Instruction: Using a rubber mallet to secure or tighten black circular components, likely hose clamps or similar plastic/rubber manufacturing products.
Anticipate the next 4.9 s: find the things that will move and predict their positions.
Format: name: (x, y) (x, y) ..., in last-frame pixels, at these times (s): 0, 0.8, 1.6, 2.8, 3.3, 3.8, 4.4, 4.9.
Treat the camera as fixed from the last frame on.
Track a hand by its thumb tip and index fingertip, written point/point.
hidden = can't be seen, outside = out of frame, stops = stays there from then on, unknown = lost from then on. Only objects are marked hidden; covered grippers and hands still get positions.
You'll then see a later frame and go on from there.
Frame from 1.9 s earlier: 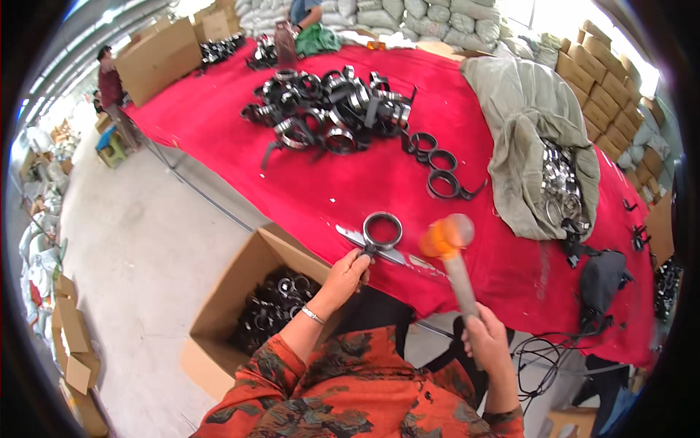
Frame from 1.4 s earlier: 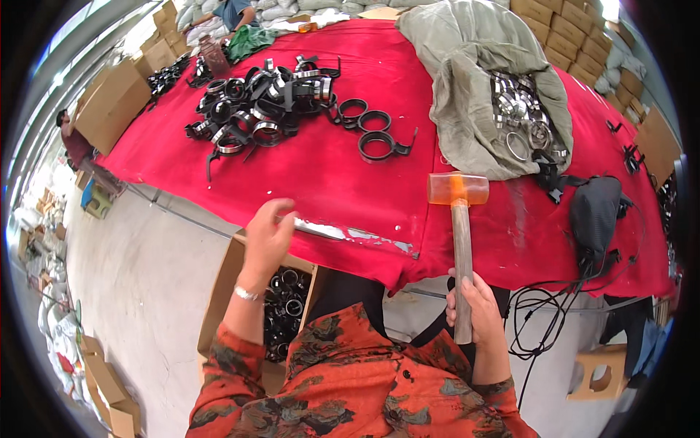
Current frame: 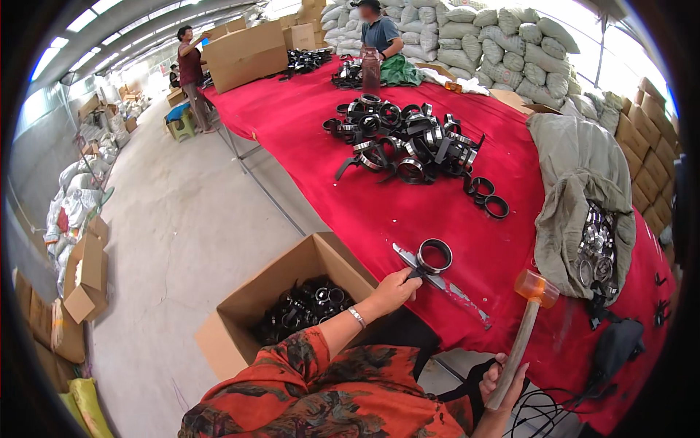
orange rubber mallet with wooden handle: (536, 288) (460, 270) (450, 187) (417, 245) (471, 271) (517, 214) (458, 220) (467, 203)
right hand: (531, 362)/(502, 356) (463, 350)/(473, 327) (465, 284)/(480, 261) (459, 318)/(468, 293) (474, 357)/(482, 336) (506, 315)/(506, 296) (478, 290)/(480, 283) (487, 299)/(488, 288)

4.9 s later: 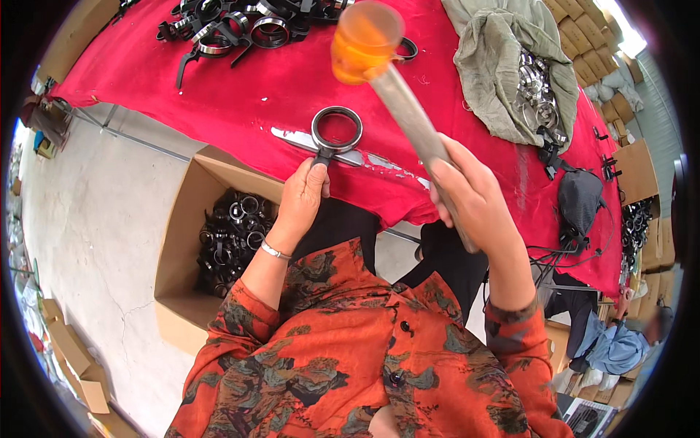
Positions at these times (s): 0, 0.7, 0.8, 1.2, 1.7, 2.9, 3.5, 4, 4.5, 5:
orange rubber mallet with wooden handle: (365, 43) (414, 96) (426, 101) (459, 137) (445, 135) (434, 52) (404, 41) (317, 56) (360, 64) (392, 66)
black and silver ring with handle: (337, 129) (321, 136) (283, 155) hidden hidden hidden hidden hidden hidden hidden
black and silver ring with handle: (405, 48) (405, 48) (405, 48) (405, 48) (406, 51) (319, 117) (329, 121) (329, 121) (329, 121) (320, 122)
left hand: (322, 165)/(325, 182) (294, 161)/(299, 177) (255, 178)/(261, 192) (355, 92)/(352, 68) (379, 67)/(379, 63) (299, 153)/(304, 168) (310, 156)/(318, 166) (313, 158)/(324, 169) (311, 155)/(323, 166) (304, 155)/(316, 166)
right hand: (433, 168)/(427, 150) (445, 196)/(431, 190) (457, 201)/(444, 190) (471, 229)/(446, 226) (472, 232)/(432, 230) (449, 232)/(452, 177) (432, 227)/(436, 176) (385, 164)/(388, 140) (411, 164)/(402, 149) (430, 168)/(419, 173)

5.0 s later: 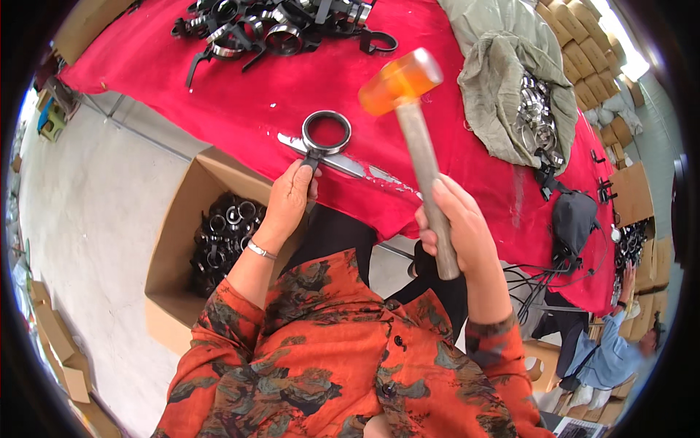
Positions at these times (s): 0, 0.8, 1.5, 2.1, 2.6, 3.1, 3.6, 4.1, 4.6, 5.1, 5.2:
orange rubber mallet with wooden handle: (400, 82) (313, 75) (401, 50) (417, 127) (404, 169) (447, 172) (420, 112) (423, 67) (314, 19) (376, 44) (379, 78)
black and silver ring with handle: (381, 42) (381, 42) (381, 42) (381, 42) (386, 46) (369, 113) (334, 130) (335, 131) (337, 134) (342, 135) (343, 138)
left hand: (307, 163)/(317, 174) (311, 162)/(319, 178) (313, 162)/(320, 177) (214, 192)/(209, 186) (370, 60)/(369, 57) (353, 129)/(331, 142) (314, 162)/(319, 177) (315, 164)/(321, 180) (320, 167)/(323, 184) stops
right hand: (430, 183)/(418, 188) (396, 222)/(401, 178) (435, 154)/(428, 166) (466, 211)/(477, 190) (447, 258)/(452, 230) (430, 276)/(429, 250) (422, 254)/(433, 233) (427, 232)/(440, 210) (397, 166)/(411, 138) (421, 174)/(433, 159) (426, 193)/(435, 183)

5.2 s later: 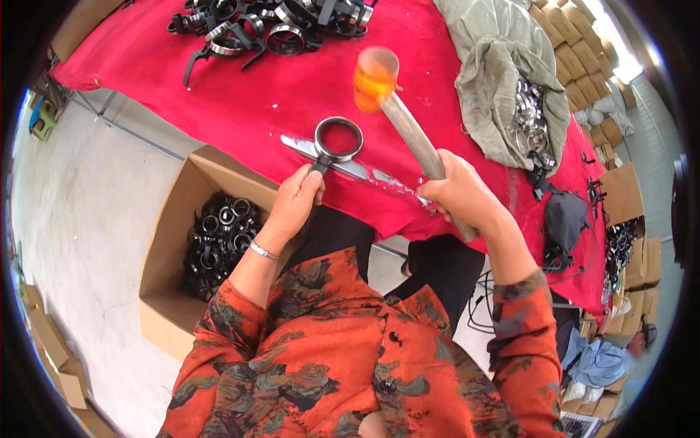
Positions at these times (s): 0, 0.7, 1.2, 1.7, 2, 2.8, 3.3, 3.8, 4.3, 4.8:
orange rubber mallet with wooden handle: (376, 79) (401, 109) (388, 116) (356, 91) (409, 136) (393, 148) (395, 145) (387, 152) (402, 140) (396, 150)
black and silver ring with handle: (339, 138) (338, 134) (337, 134) (311, 161) hidden hidden hidden hidden hidden hidden
black and silver ring with handle: (285, 41) (285, 41) (285, 41) (285, 41) (285, 41) (395, 92) (407, 103) (382, 90) (353, 85) (328, 128)
left hand: (317, 171)/(321, 188) (318, 166)/(321, 183) (319, 168)/(322, 186) (281, 192)/(287, 211) (222, 147)/(218, 143) (393, 102)/(384, 90) (414, 63)/(422, 63) (356, 87)/(352, 85) (327, 104)/(323, 92) (310, 153)/(311, 152)
right hand: (423, 192)/(431, 182) (406, 234)/(417, 218) (415, 247)/(427, 226) (430, 191)/(438, 172) (451, 215)/(467, 204) (443, 222)/(461, 210) (445, 221)/(463, 204) (443, 227)/(459, 205) (437, 239)/(430, 221) (418, 246)/(410, 235)

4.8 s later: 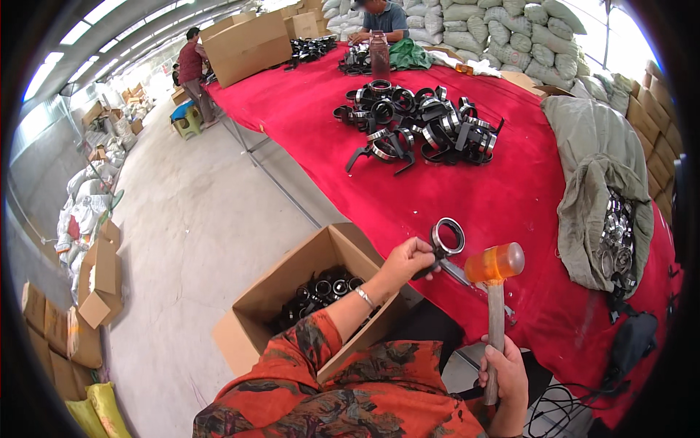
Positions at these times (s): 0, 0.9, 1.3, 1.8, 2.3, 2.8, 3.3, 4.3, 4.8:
orange rubber mallet with wooden handle: (494, 264) (487, 253) (425, 227) (474, 190) (504, 194) (504, 222) (428, 201) (509, 242) (509, 252)
black and silver ring with handle: (447, 237) (449, 238) (455, 238) (449, 240) (445, 240) (447, 237) (448, 240) (383, 271) hidden
left hand: (430, 253)/(431, 252) (432, 261)/(429, 273) (434, 261)/(433, 274) (432, 263)/(430, 276) (426, 262)/(424, 276) (429, 260)/(427, 274) (431, 260)/(427, 274) (355, 279)/(354, 284) (407, 162)/(400, 159)
right hand: (490, 347)/(487, 338) (478, 345)/(487, 342) (457, 309)/(472, 306) (492, 261)/(498, 276) (506, 281)/(501, 294) (486, 321)/(487, 326) (465, 282)/(482, 281) (509, 321)/(511, 333) (500, 331)/(499, 339)

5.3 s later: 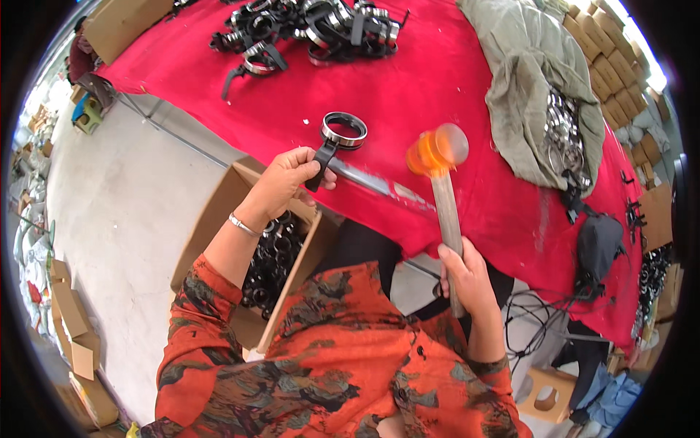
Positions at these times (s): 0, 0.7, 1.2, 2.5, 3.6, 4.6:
orange rubber mallet with wooden handle: (436, 151) (416, 145) (338, 89) (457, 98) (387, 82) (430, 152)
black and silver ring with handle: (343, 129) (355, 160) (356, 156) (359, 158) (338, 181) hidden
black and silver ring with handle: (259, 62) (259, 62) (259, 62) (259, 62) (259, 62) (328, 121)
left hand: (319, 163)/(325, 166) (340, 185)/(343, 201) (349, 185)/(346, 201) (344, 185)/(345, 200) (325, 213)/(322, 219) (306, 146)/(302, 157)
right hand: (443, 247)/(445, 258) (436, 260)/(442, 269) (398, 199)/(414, 214) (468, 224)/(458, 231) (426, 179)/(432, 197) (441, 249)/(442, 262)

